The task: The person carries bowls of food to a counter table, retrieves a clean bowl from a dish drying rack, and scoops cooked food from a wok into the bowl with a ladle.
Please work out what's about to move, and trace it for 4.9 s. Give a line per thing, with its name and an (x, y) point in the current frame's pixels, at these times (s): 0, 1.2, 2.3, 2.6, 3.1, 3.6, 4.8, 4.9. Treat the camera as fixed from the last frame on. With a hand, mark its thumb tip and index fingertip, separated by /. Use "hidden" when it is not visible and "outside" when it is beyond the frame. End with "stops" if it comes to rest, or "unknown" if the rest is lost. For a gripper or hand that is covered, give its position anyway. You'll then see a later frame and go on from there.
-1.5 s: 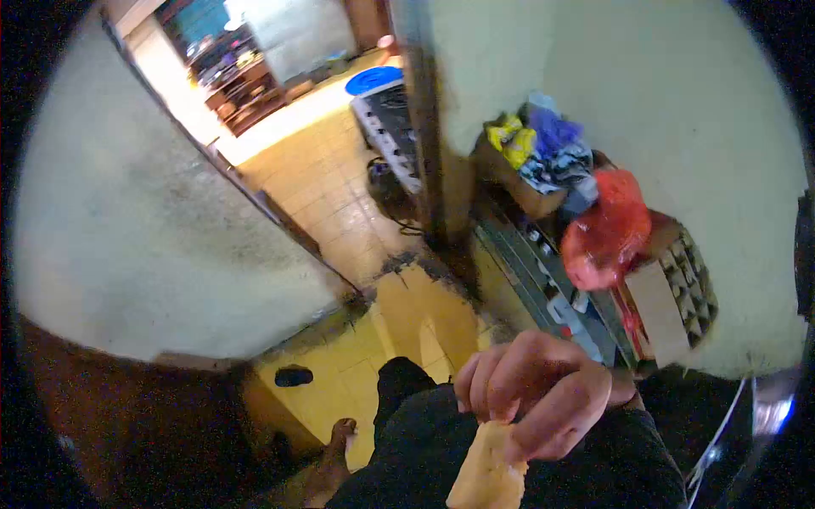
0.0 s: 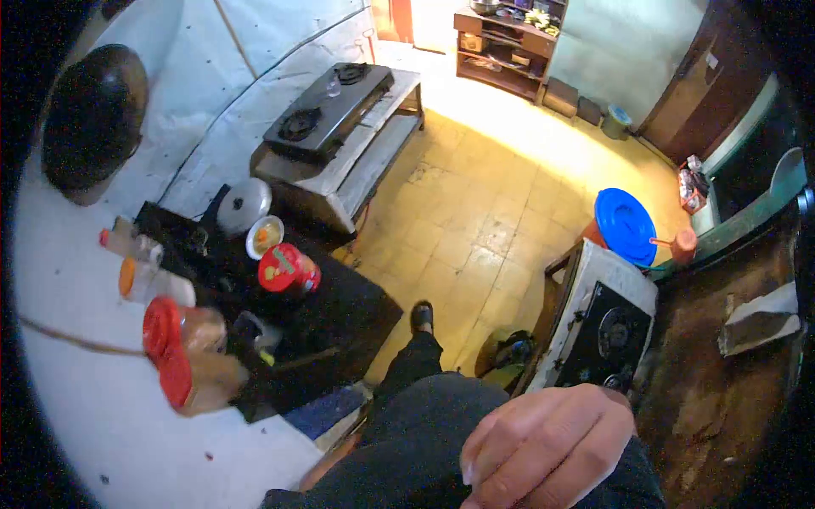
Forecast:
left hand: (378, 419)/(379, 421) (481, 150)/(478, 155) (636, 80)/(632, 83) (660, 121)/(656, 121) (708, 165)/(706, 164) (747, 245)/(744, 247) (757, 389)/(752, 390) (758, 403)/(752, 406)
right hand: outside (591, 87)/(583, 91) (641, 154)/(638, 156) (701, 173)/(700, 177) (703, 204)/(699, 208) (726, 248)/(720, 246) (771, 379)/(768, 381) (767, 393)/(765, 395)

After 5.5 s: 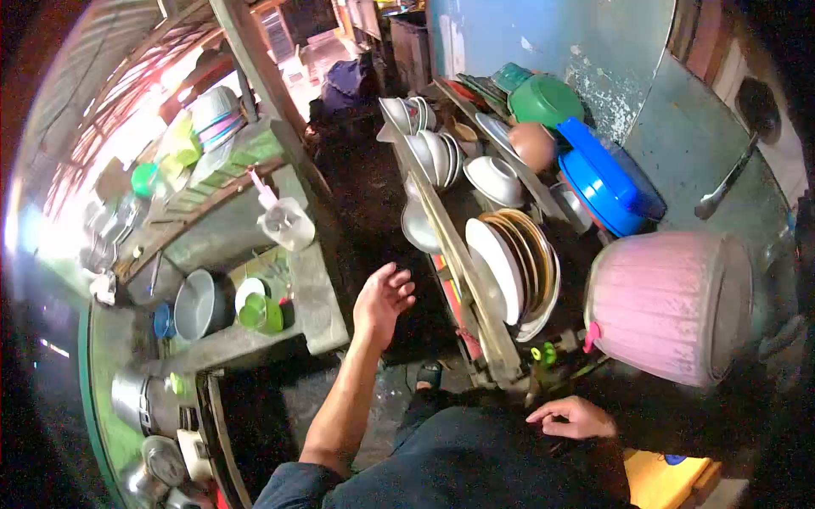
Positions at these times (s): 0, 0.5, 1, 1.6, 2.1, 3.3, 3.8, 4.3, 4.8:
white ceramic bowl: (422, 158) (422, 158) (427, 152) (415, 152) (415, 152) (427, 151) (427, 148) (383, 142) (339, 184)
white ceramic bowl: (437, 157) (437, 157) (437, 157) (437, 157) (437, 157) (437, 157) (437, 157) (428, 144) (421, 129)
left hand: (375, 272)/(392, 265) (389, 147)/(392, 144) (429, 155)/(432, 155) (405, 138)/(405, 138) (395, 107)/(397, 108) (440, 130)/(420, 131) (426, 128)/(417, 126) (370, 130)/(361, 123) (320, 179)/(312, 170)
right hand: (543, 428)/(530, 418) (476, 378)/(473, 367) (457, 383)/(457, 369) (452, 381)/(456, 371) (459, 388)/(463, 377) (454, 377)/(457, 364) (425, 281)/(430, 265) (427, 145)/(441, 133) (431, 118)/(433, 106)

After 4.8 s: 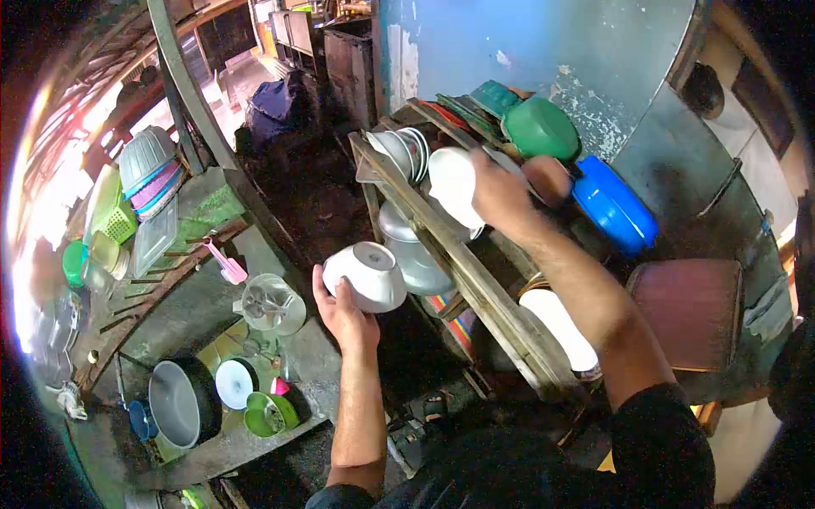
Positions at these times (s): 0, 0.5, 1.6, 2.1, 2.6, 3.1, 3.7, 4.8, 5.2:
white ceramic bowl: (364, 276) (456, 183) hidden hidden hidden hidden hidden hidden hidden
white ceramic bowl: (455, 187) (576, 230) (703, 476) (708, 463) (733, 469) (753, 414) (741, 353) (718, 277) (704, 258)
left hand: (342, 279)/(319, 263) (445, 173)/(427, 155) (667, 366)/(667, 344) (725, 452)/(722, 447) unknown
right hand: (481, 179)/(479, 161) (635, 233)/(637, 211) (720, 483)/(721, 477) (725, 472)/(726, 469) unknown

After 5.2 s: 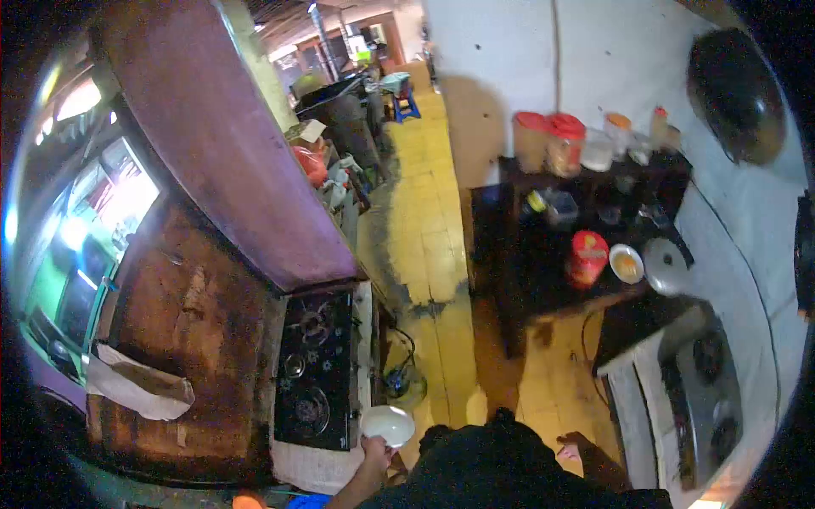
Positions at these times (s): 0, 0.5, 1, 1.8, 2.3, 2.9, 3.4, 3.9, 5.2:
white ceramic bowl: (387, 426) (378, 286) (396, 122) (368, 108) (375, 71) (369, 66) (366, 69) (365, 71) (347, 78)
long metal ladle: hidden hidden (345, 86) (345, 86) (345, 86) (345, 86) (348, 84) (348, 82) (352, 69)
left hand: (383, 433)/(375, 420) (376, 292)/(371, 288) (391, 124)/(388, 126) (365, 108)/(363, 111) (371, 71)/(372, 73) (368, 65)/(367, 70) (367, 65)/(365, 73) (367, 68)/(365, 74) (348, 76)/(346, 81)
right hand: (550, 444)/(553, 440) (500, 278)/(501, 282) (473, 233)/(478, 240) (445, 142)/(448, 145) (423, 85)/(424, 87) (369, 59)/(368, 60) (356, 72)/(355, 74) (360, 67)/(353, 69) (356, 57)/(355, 61)

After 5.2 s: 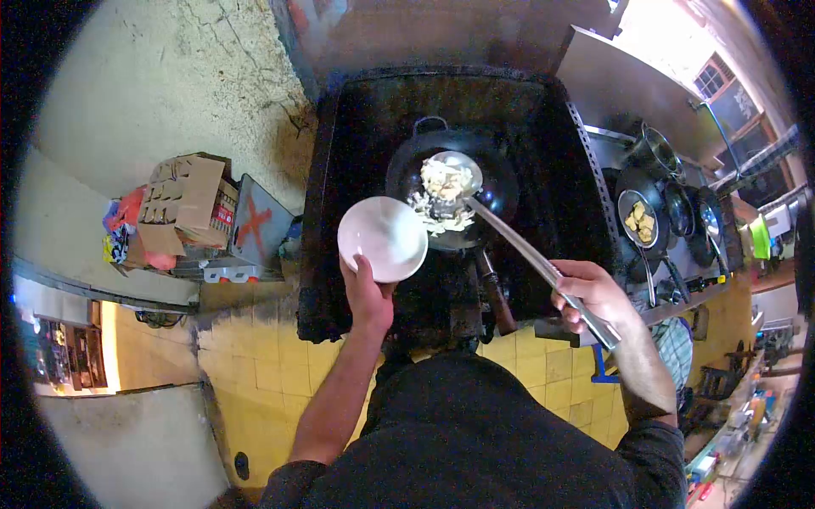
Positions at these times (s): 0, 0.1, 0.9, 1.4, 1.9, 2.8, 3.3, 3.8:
white ceramic bowl: (382, 239) (384, 223) (398, 206) (396, 242) (399, 247) (392, 288) (385, 311) (395, 298)
long metal ladle: (520, 246) (529, 237) (493, 245) (517, 200) (480, 259) (503, 210) (516, 248) (516, 212)
left hand: (358, 250)/(350, 240) (357, 233)/(351, 225) (361, 205)/(392, 187) (345, 251)/(377, 236) (351, 255)/(383, 244) (346, 297)/(375, 285) (344, 323)/(371, 307) (353, 308)/(381, 294)
right hand: (559, 278)/(544, 265) (573, 280)/(558, 259) (573, 356)/(566, 307) (574, 303)/(570, 260) (565, 365)/(554, 329) (548, 290)/(541, 252) (587, 339)/(574, 300) (552, 287)/(548, 250)

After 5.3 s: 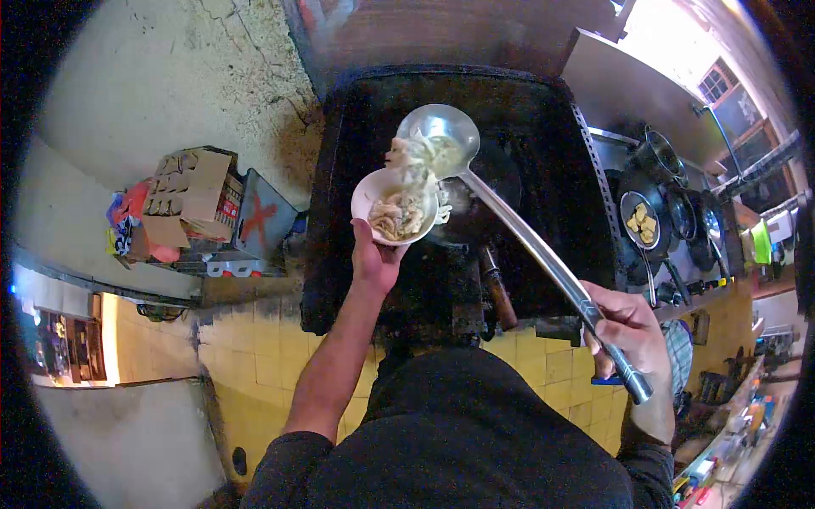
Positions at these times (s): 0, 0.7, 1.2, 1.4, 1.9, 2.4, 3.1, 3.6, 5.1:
white ceramic bowl: (395, 207) (389, 221) (391, 295) (392, 299) (402, 286) (401, 295) (405, 303) (400, 356) outside
long metal ladle: (523, 235) (482, 246) (493, 258) (505, 245) (516, 229) (502, 223) (521, 226) (507, 237) hidden
left hand: (353, 215)/(381, 201) (343, 232)/(376, 217) (346, 304)/(376, 288) (346, 310)/(378, 294) (357, 297)/(387, 283) (356, 304)/(386, 291) (363, 320)/(391, 303) (354, 385)/(383, 354) outside
right hand: (598, 326)/(577, 283) (560, 356)/(549, 319) (538, 327)/(530, 292) (536, 313)/(532, 277) (539, 294)/(537, 259) (546, 292)/(533, 255) (542, 286)/(541, 254) (536, 280)/(530, 260) outside

